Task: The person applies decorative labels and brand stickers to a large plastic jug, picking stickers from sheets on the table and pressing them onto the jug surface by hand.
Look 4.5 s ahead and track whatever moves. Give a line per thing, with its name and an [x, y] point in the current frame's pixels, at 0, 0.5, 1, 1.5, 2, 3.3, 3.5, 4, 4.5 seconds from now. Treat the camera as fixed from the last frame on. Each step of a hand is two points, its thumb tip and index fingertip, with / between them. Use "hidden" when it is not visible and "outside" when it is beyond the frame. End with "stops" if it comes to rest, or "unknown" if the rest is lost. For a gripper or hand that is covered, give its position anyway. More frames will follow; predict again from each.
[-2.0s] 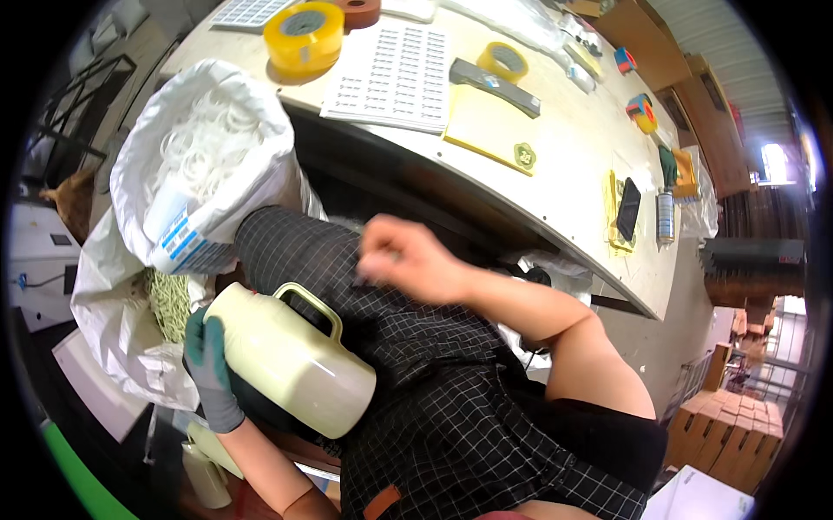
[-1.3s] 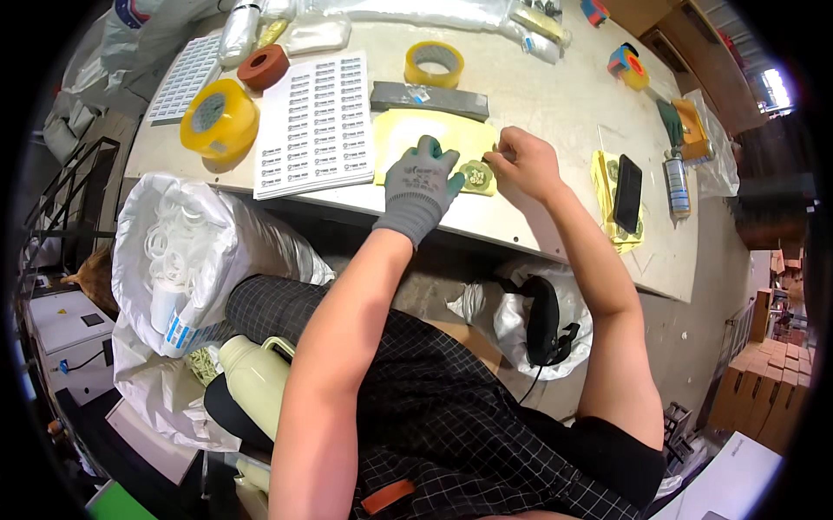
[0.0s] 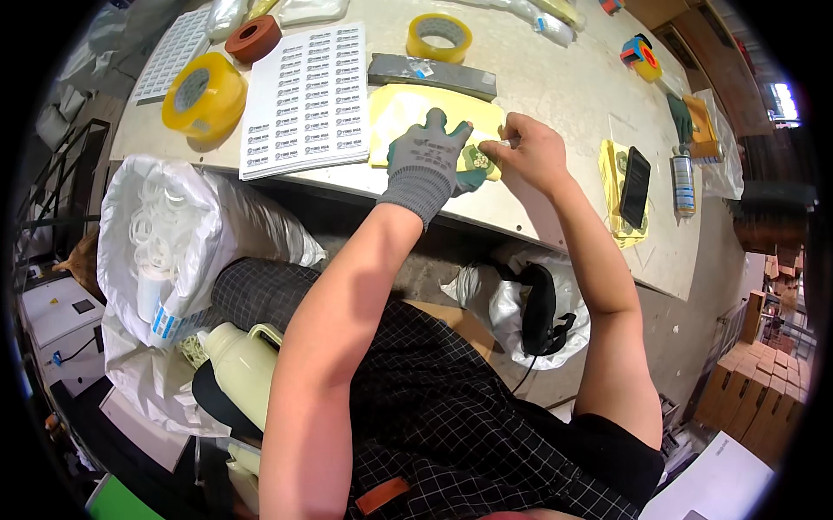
pale green plastic jug: [242, 369] [242, 369] [242, 369] [264, 404] [265, 396] [253, 378] [275, 274] outside outside
green flower-shaped sticker: [478, 159] [479, 159] [417, 225] [259, 391] [268, 399] [227, 382] [245, 245] hidden hidden
small tape-wrapped knife: [507, 134] [502, 140] [460, 186] [242, 363] [252, 377] [549, 160] stops
left hand: [472, 180]/[465, 126] [466, 187]/[467, 125] [461, 267]/[456, 212] [346, 423]/[283, 420] [354, 415]/[297, 401] [284, 428]/[258, 430] [330, 400]/[275, 409] [334, 383]/[303, 372] [354, 378]/[338, 363]
right hand: [484, 145]/[511, 141] [483, 145]/[513, 138] [444, 190]/[483, 182] [253, 372]/[268, 332] [266, 386]/[271, 344] [336, 394]/[300, 339] [353, 285]/[331, 239] [394, 101]/[410, 84] [459, 143]/[458, 135]

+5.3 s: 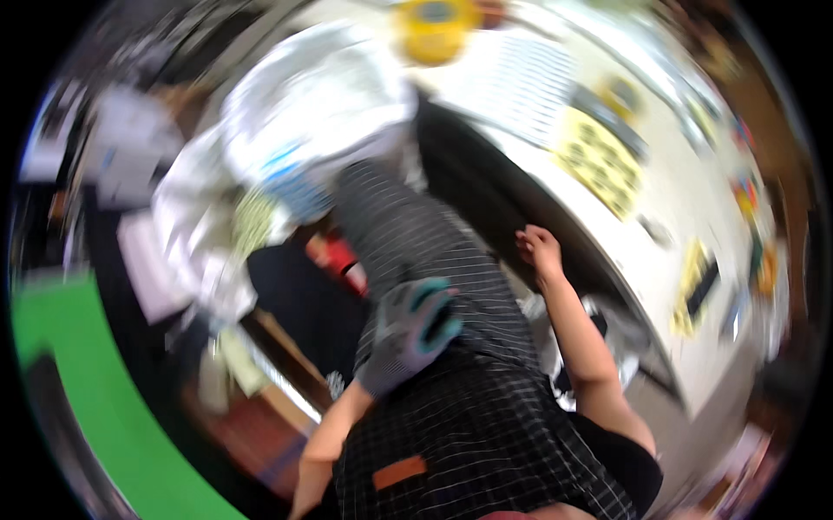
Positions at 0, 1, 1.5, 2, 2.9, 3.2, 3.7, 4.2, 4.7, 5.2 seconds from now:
pale green plastic jug: [242, 361] [245, 355] [238, 303] [306, 343] [217, 290] [185, 249] [194, 230] [196, 231] [189, 237] [338, 274]
pale green plastic sprue: hidden hidden hidden [301, 334] [223, 315] [195, 278] [215, 242] hidden hidden hidden
left hand: [453, 320]/[452, 292] [247, 372]/[258, 372] [282, 345]/[264, 331] [353, 368]/[280, 317] [244, 310]/[164, 330] [221, 262]/[151, 282] [232, 228]/[169, 242] [234, 225]/[181, 241] [219, 236]/[163, 261] [344, 284]/[286, 247]
right hand: [526, 231]/[519, 230] [318, 436]/[314, 411] [279, 210]/[284, 175] [339, 365]/[290, 298] [245, 325]/[191, 289] [209, 281]/[161, 255] [313, 235]/[292, 220] [250, 300]/[218, 275] [346, 106]/[338, 101] [311, 146]/[317, 141]

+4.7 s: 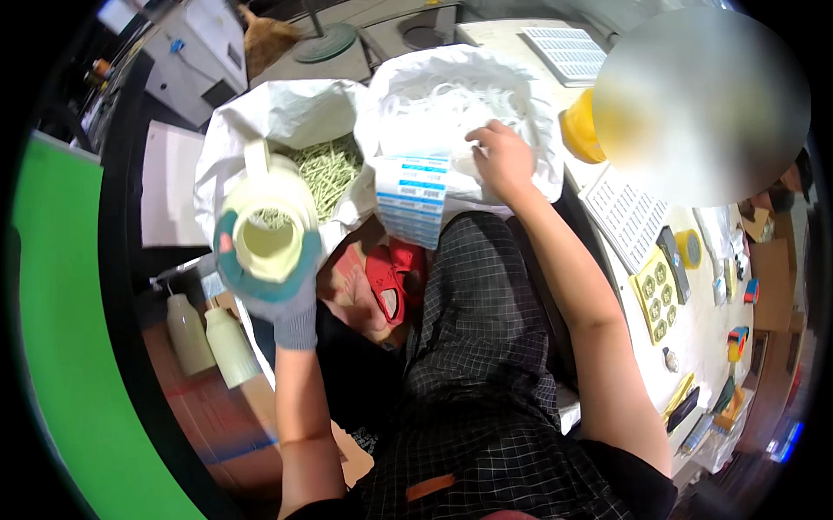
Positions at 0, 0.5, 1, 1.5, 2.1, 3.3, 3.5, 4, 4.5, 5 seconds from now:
pale green plastic jug: [269, 214] [426, 320] [427, 335] [427, 319] [429, 325] [451, 358] [456, 352] [452, 327] [432, 324] [440, 326]
strip of blue and white labels: [414, 192] [414, 192] [414, 192] [414, 192] [414, 192] [401, 191] [406, 183] [390, 211] [414, 190] [414, 190]
small blue and white label: hidden hidden hidden hidden hidden hidden hidden [346, 227] [372, 318] [378, 298]
white plastic ring: hidden [446, 166] [401, 313] [405, 307] [410, 315] hidden hidden hidden hidden hidden
left hand: [305, 228]/[224, 231] [432, 331]/[386, 274] [419, 344]/[399, 331] [420, 348]/[404, 324] [400, 320]/[396, 304] [374, 202]/[353, 179] [377, 207]/[362, 181] [351, 239]/[342, 234] [360, 324]/[360, 322] [347, 337]/[323, 311]
right hand: [476, 147]/[470, 138] [442, 175]/[446, 172] [432, 364]/[429, 324] [425, 360]/[424, 330] [410, 364]/[420, 333] [514, 398]/[507, 338] [512, 396]/[513, 332] [507, 391]/[519, 318] [481, 391]/[499, 329] [493, 387]/[507, 322]

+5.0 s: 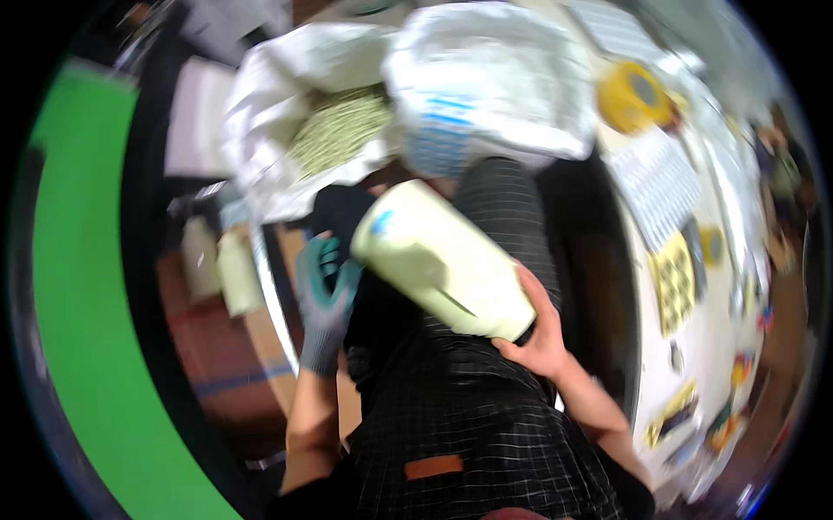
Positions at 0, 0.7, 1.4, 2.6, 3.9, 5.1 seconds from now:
pale green plastic jug: [442, 264] [434, 269] [439, 261] [439, 261] [439, 273] [426, 281]
small tape-wrapped knife: [677, 357] [677, 357] [667, 232] hidden [485, 244] [512, 274]
small brand logo sticker: hidden hidden hidden [630, 165] [452, 261] hidden
left hand: [346, 264]/[326, 234] [445, 293]/[441, 248] [598, 230]/[620, 186] [601, 237]/[616, 198] [441, 320]/[430, 299] [401, 191]/[409, 173]
right hand: [488, 338]/[512, 266] [584, 249]/[592, 231] [662, 233]/[660, 238] [635, 163]/[644, 172] [461, 257]/[489, 252] [480, 278]/[494, 266]

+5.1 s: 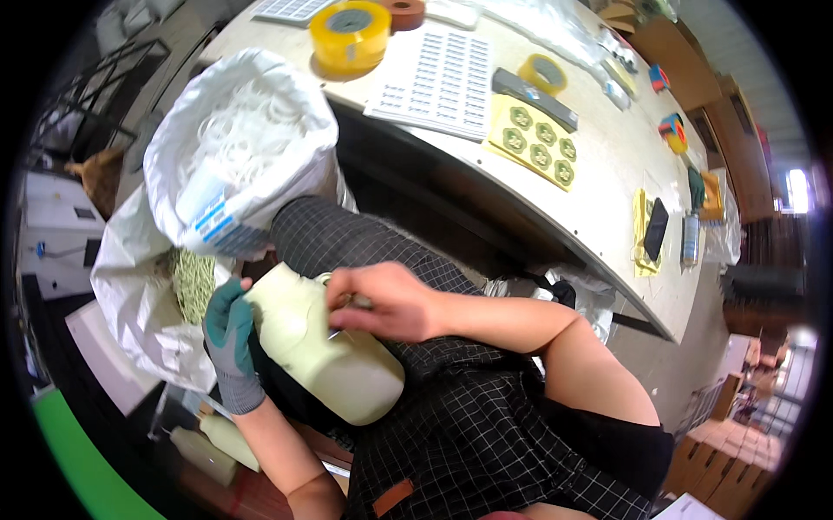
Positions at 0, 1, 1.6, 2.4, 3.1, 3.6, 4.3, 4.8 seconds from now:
pale green plastic jug: [323, 344] [313, 293] [313, 293] [319, 324] [303, 327] outside outside outside
green flower-shaped sticker: [514, 140] [519, 147] [508, 203] [297, 341] [256, 346] hidden hidden hidden
small tape-wrapped knife: [354, 302] [528, 146] [529, 176] [333, 274] [372, 354] hidden hidden hidden
left hand: [242, 302]/[239, 280] [504, 153]/[500, 130] [486, 213]/[493, 177] [398, 367]/[324, 353] [314, 390]/[290, 378] [384, 341]/[358, 318] [252, 425]/[265, 449] [215, 442]/[218, 431]
right hand: [335, 326]/[341, 304] [521, 141]/[540, 142] [505, 180]/[528, 172] [311, 309]/[332, 273] [372, 370]/[340, 326] [519, 11]/[537, 12] [431, 188]/[429, 157] [317, 323]/[292, 297]

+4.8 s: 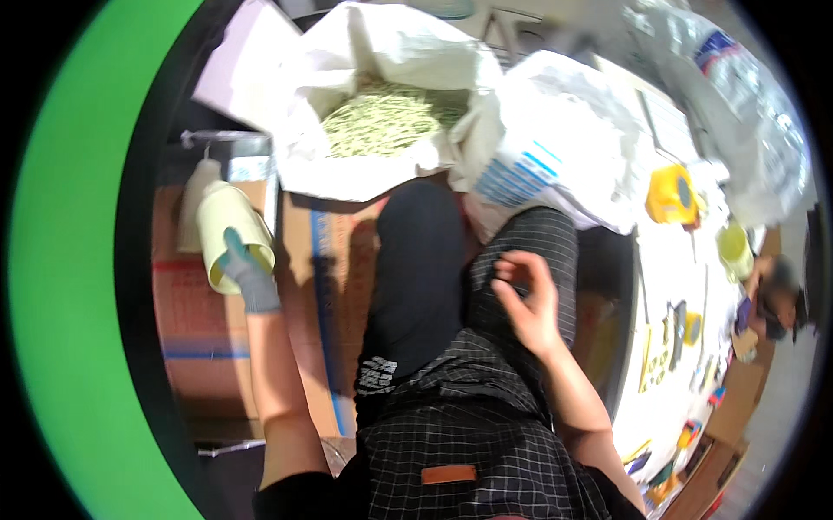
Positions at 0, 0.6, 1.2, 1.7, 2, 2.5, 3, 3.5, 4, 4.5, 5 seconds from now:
pale green plastic jug: [234, 234] [518, 304] [471, 311] [423, 132] [479, 270] [510, 306] [498, 292] [483, 289] [489, 289] [494, 298] [500, 299]
pale green plastic sprue: hidden [540, 298] [473, 309] hidden hidden hidden hidden hidden hidden hidden hidden
white plastic ring: hidden hidden hidden hidden hidden [581, 132] [503, 293] [484, 278] [498, 285] [498, 306] [507, 305]
left hand: [229, 225]/[238, 221] [448, 318]/[428, 253] [495, 351]/[488, 326] [454, 194]/[367, 96] [499, 311]/[463, 232] [528, 342]/[524, 265] [509, 324]/[499, 291] [492, 322]/[486, 276] [489, 308]/[494, 276] [493, 287]/[496, 276] [496, 296]/[498, 274]
right hand: [493, 292]/[504, 259] [522, 341]/[553, 264] [465, 345]/[495, 279] [414, 195]/[456, 103] [548, 183]/[547, 167] [586, 139]/[587, 138] [517, 314]/[530, 291] [490, 345]/[502, 316] [495, 339]/[517, 320] [495, 346]/[519, 329] [496, 351]/[519, 325]

